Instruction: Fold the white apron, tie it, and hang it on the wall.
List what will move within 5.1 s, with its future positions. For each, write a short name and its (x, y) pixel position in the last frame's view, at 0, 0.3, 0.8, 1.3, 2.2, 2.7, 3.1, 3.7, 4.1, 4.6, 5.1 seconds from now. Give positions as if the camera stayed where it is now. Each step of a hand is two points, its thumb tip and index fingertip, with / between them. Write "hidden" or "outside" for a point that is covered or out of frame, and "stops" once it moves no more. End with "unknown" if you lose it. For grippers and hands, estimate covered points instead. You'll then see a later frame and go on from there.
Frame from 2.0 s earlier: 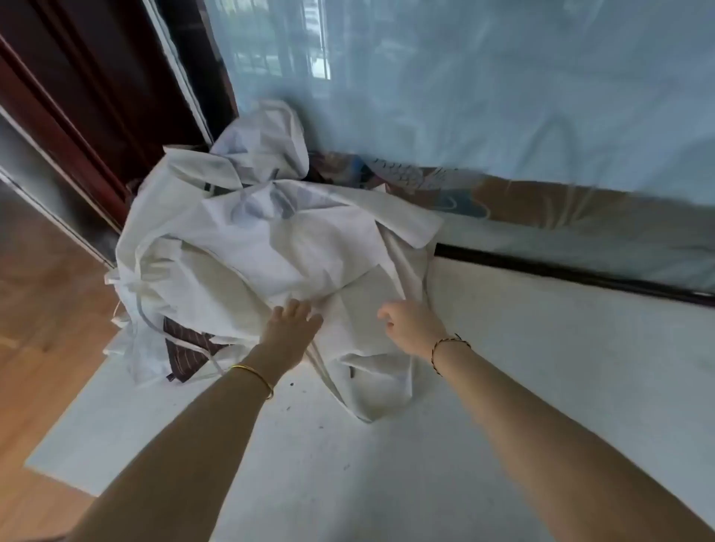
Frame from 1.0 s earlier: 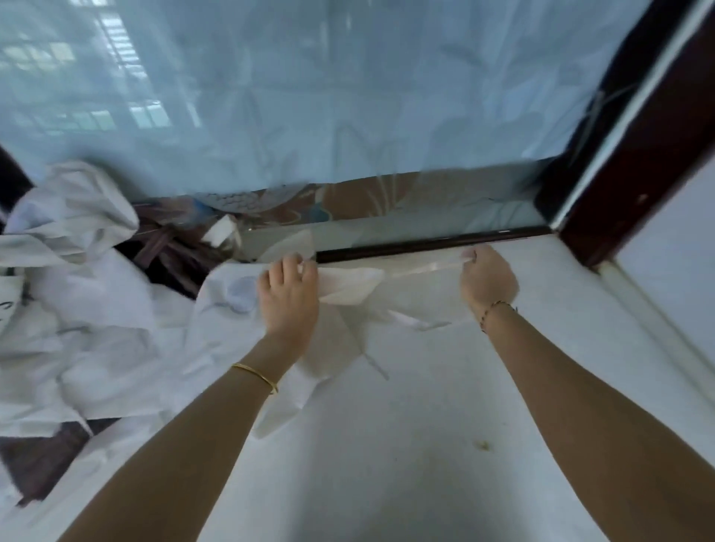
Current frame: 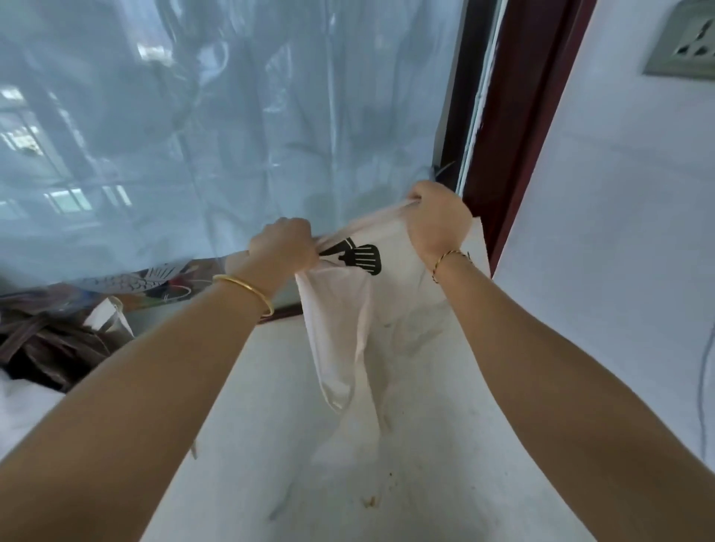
white apron with utensil print: (357, 302) (327, 305) (319, 293) (337, 297) (346, 297) (359, 420) (346, 400) (336, 406) (328, 386) (333, 387) (337, 444)
left hand: (303, 253)/(298, 249) (276, 212)/(270, 208) (280, 175)/(292, 177) (286, 272)/(287, 248) (266, 310)/(280, 298) (261, 468)/(255, 463) (262, 396)/(254, 362) (246, 455)/(226, 466) (202, 351)/(170, 353) (190, 421)/(174, 424) (176, 493)/(175, 493)
right hand: (423, 208)/(409, 209) (364, 183)/(408, 201) (407, 196)/(397, 196) (455, 175)/(447, 151) (435, 312)/(432, 301) (475, 407)/(478, 395) (424, 371)/(424, 359) (340, 407)/(339, 392) (353, 369)/(356, 350) (347, 447)/(352, 423) (394, 489)/(397, 488)

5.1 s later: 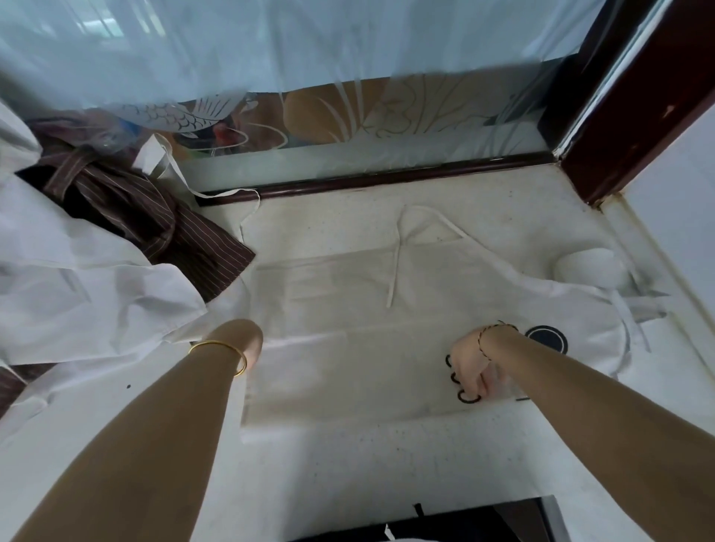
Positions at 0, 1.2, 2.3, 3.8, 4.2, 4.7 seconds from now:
white apron with utensil print: (413, 335) (410, 338) (436, 342) (419, 328) (434, 321) (434, 316)
left hand: (250, 353)/(248, 351) (317, 270)/(311, 266) (381, 243)/(383, 235) (479, 358)/(489, 288) (478, 357)/(501, 286) (589, 311)/(576, 310)
right hand: (472, 389)/(476, 388) (427, 240)/(422, 245) (450, 244)/(457, 246) (648, 380)/(659, 370) outside (660, 368)/(682, 376)

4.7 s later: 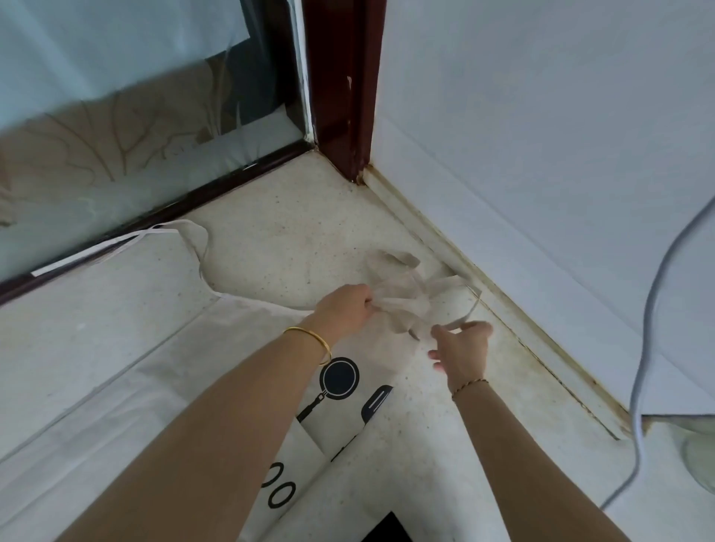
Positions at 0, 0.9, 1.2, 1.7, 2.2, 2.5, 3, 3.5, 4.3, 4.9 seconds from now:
white apron with utensil print: (212, 391) (208, 384) (210, 383) (212, 372) (307, 396) (290, 402) (241, 423) (239, 427) (228, 420) (221, 430)
left hand: (371, 301)/(365, 301) (365, 296)/(362, 307) (365, 299)/(363, 309) (372, 269)/(350, 269) (355, 199)/(362, 194) (338, 224)/(342, 176) (219, 349)/(217, 333) (178, 343)/(159, 333) (177, 338)/(158, 317) (28, 422)/(24, 422)
right hand: (438, 331)/(457, 328) (421, 275)/(425, 290) (436, 276)/(454, 298) (426, 280)/(439, 274) (421, 285)/(426, 290) (414, 283)/(427, 274) (314, 325)/(308, 311) (301, 312)/(305, 307) (306, 298)/(296, 284) (170, 359)/(148, 350)

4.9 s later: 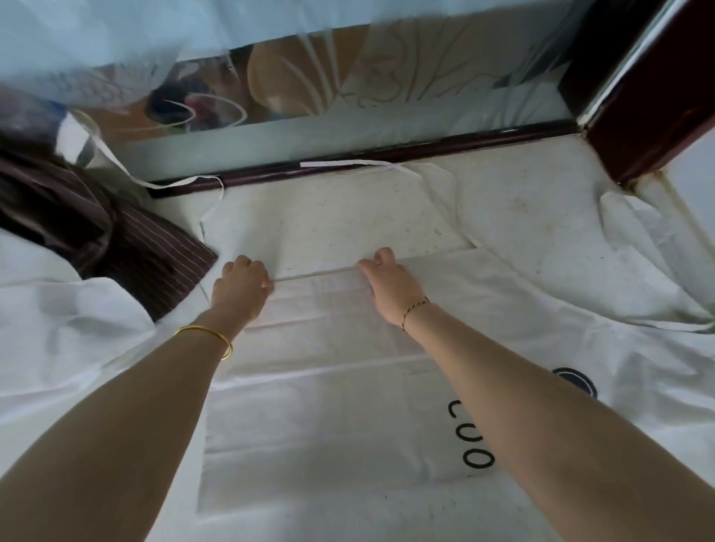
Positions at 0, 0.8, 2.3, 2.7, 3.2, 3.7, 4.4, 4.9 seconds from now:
white apron with utensil print: (402, 369) (405, 367) (433, 353) (410, 361) (382, 328) (378, 326) (381, 357) (403, 376)
left hand: (268, 282)/(264, 281) (266, 273)/(268, 266) (337, 417)/(337, 403) (293, 392)/(291, 373) (257, 332)/(249, 333) (249, 318)/(246, 325) (271, 309)/(283, 283) (441, 350)/(441, 312)
right hand: (383, 284)/(365, 267) (375, 281)/(361, 258) (484, 390)/(473, 386) (481, 336)/(486, 340) (408, 262)/(426, 272) (401, 261)/(417, 261) (408, 298)/(422, 287) (521, 401)/(530, 398)

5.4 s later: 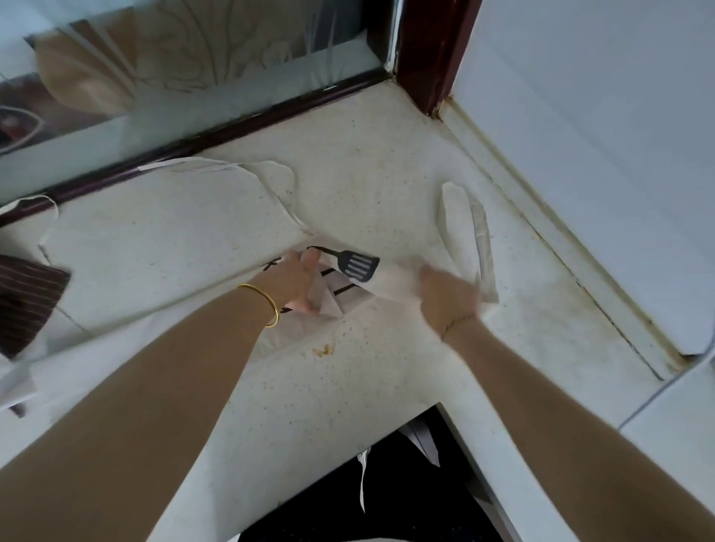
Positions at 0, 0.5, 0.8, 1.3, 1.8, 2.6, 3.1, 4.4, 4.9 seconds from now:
white apron with utensil print: (290, 318) (292, 311) (296, 305) (302, 298) (302, 276) (304, 272) (302, 266) (287, 284) (284, 285)
left hand: (313, 313)/(312, 257) (316, 314)/(320, 245) (324, 291)/(322, 236) (322, 297)/(318, 232) (399, 276)/(394, 224) (383, 298)/(396, 228) (382, 299)/(397, 227) (390, 248)/(388, 201) (382, 244)/(377, 232)
right hand: (432, 284)/(426, 278) (489, 179)/(492, 165) (468, 212)/(481, 212) (464, 180)/(480, 180) (468, 236)/(489, 216) (472, 238)/(468, 206) (538, 139)/(529, 127) (443, 243)/(432, 255) (460, 218)/(474, 212)

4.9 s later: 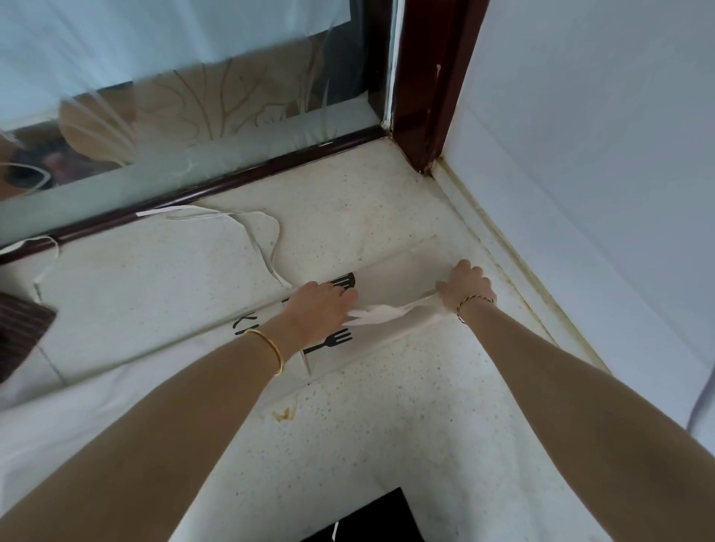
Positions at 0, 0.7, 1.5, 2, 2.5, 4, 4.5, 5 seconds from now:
white apron with utensil print: (251, 341) (243, 354) (204, 396) (168, 385) (177, 386) (222, 353) (212, 359) (222, 356)
left hand: (354, 305)/(351, 292) (339, 368)/(342, 342) (240, 293)/(256, 304) (166, 340)/(169, 349) (121, 369)/(129, 372) (195, 370)/(189, 349) (87, 402)/(62, 390) (111, 408)/(64, 403)
right hand: (441, 280)/(458, 274) (448, 272)/(454, 280) (278, 265)/(282, 274) (155, 388)/(162, 401) (267, 340)/(270, 335) (269, 338)/(264, 314) (218, 360)/(207, 339) (135, 445)/(124, 354)

